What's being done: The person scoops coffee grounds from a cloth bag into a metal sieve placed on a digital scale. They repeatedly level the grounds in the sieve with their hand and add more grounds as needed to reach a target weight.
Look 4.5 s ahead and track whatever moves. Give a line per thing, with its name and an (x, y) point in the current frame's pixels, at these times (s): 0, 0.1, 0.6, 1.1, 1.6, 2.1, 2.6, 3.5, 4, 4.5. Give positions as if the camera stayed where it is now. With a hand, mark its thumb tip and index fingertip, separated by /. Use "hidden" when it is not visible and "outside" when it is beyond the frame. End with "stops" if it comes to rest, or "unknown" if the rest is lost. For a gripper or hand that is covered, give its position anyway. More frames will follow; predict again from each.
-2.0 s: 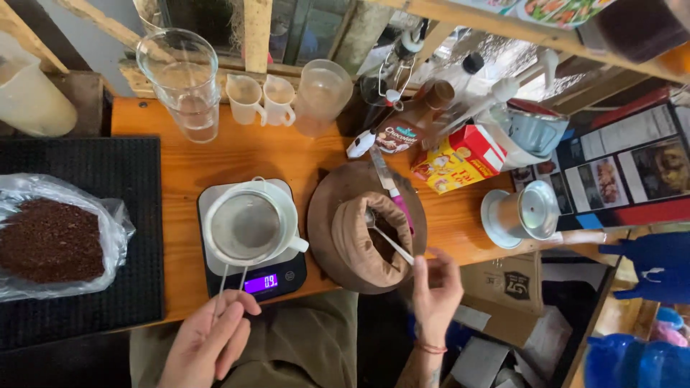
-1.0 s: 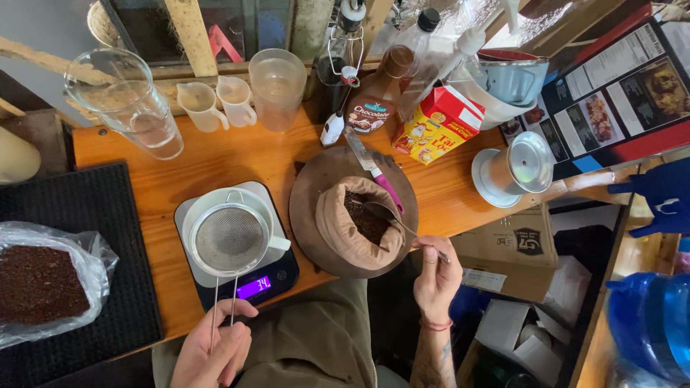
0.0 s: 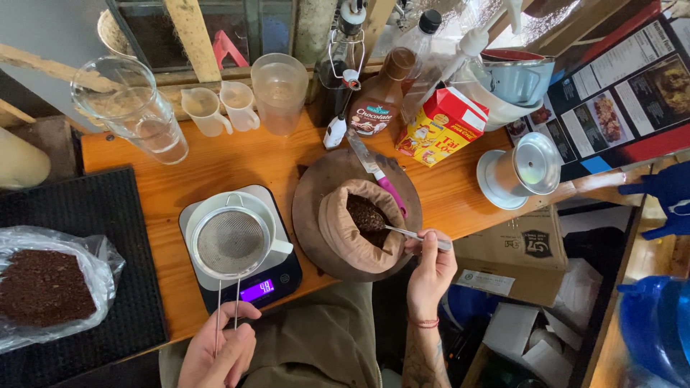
small metal mesh sieve: (231, 244) (231, 243) (237, 240) (239, 236) (239, 239) (242, 239) (223, 248) (214, 242) (239, 245) (231, 248)
metal spoon: (401, 231) (403, 229) (403, 223) (403, 221) (406, 224) (346, 219) (273, 239) (405, 217) (397, 219) (393, 216)
left hand: (248, 325)/(263, 318) (249, 325)/(263, 317) (254, 320)/(267, 311) (254, 315)/(269, 306) (255, 318)/(270, 309) (266, 317)/(278, 312) (240, 318)/(263, 318) (221, 317)/(245, 315) (241, 333)/(261, 329) (239, 332)/(257, 327)
right hand: (434, 235)/(420, 236) (436, 232)/(424, 234) (437, 228)/(424, 229) (441, 226)/(428, 227) (445, 228)/(431, 229) (388, 220)/(377, 225) (307, 249)/(294, 252) (446, 243)/(429, 242) (423, 232)/(412, 228) (424, 219)/(410, 222)

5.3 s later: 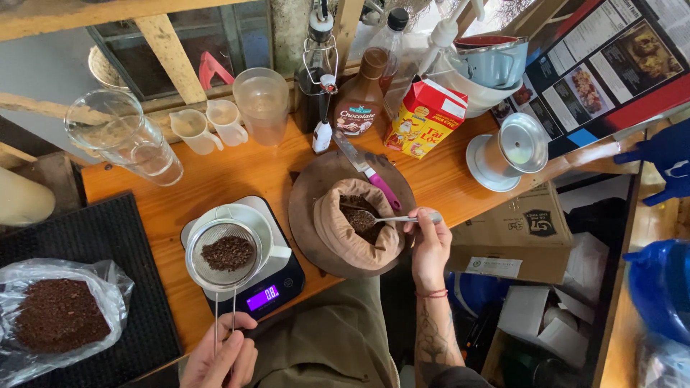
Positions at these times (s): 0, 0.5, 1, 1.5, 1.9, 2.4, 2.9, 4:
small metal mesh sieve: (224, 255) (220, 242) (227, 238) (221, 247) (222, 254) (222, 256) (223, 257) (222, 247)
metal spoon: (392, 219) (397, 210) (399, 211) (347, 206) (275, 233) (264, 249) (262, 263) (360, 235)
left hand: (240, 333)/(258, 326) (238, 318)/(256, 308) (245, 309)/(262, 301) (248, 313)/(264, 308) (244, 317)/(262, 316) (244, 319)/(261, 316) (243, 321)/(263, 317) (230, 309)/(243, 351)
right hand: (423, 212)/(412, 218) (436, 204)/(425, 209) (433, 206)/(425, 210) (380, 196)/(372, 204) (304, 224)/(292, 232) (288, 255)/(276, 267) (282, 279)/(274, 286) (369, 250)/(369, 232)

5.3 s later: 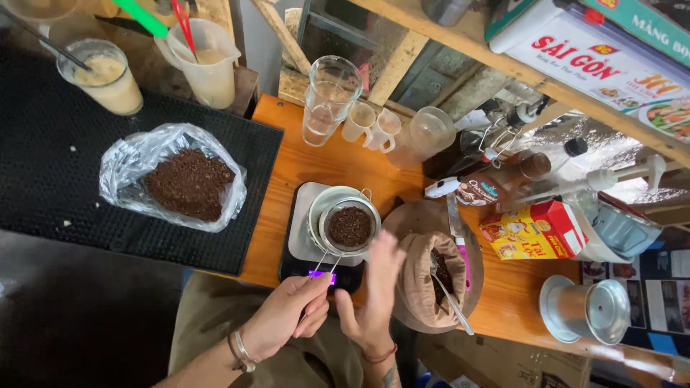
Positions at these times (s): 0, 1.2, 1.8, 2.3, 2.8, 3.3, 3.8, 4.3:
small metal mesh sieve: (350, 227) (347, 228) (346, 227) (346, 228) (345, 224) (346, 225) (343, 225) (337, 221)
right hand: (343, 292)/(386, 247) (347, 296)/(379, 246) (340, 295)/(380, 246) (331, 302)/(392, 250) (346, 309)/(398, 248) (345, 303)/(401, 256) (343, 301)/(389, 244) (356, 304)/(394, 247)

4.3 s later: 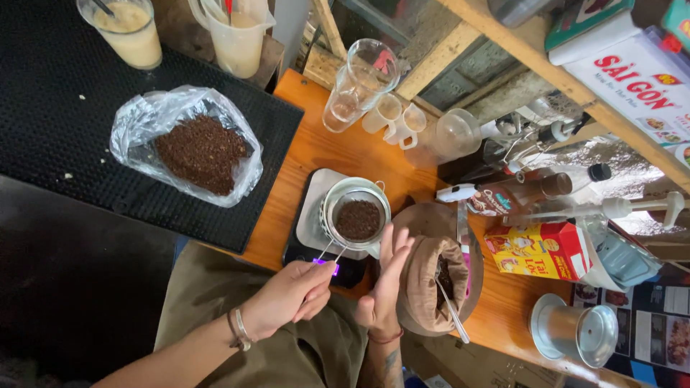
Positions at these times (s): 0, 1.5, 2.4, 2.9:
right hand: (368, 305)/(413, 253) (358, 288)/(392, 243) (348, 280)/(390, 240) (352, 287)/(391, 243)

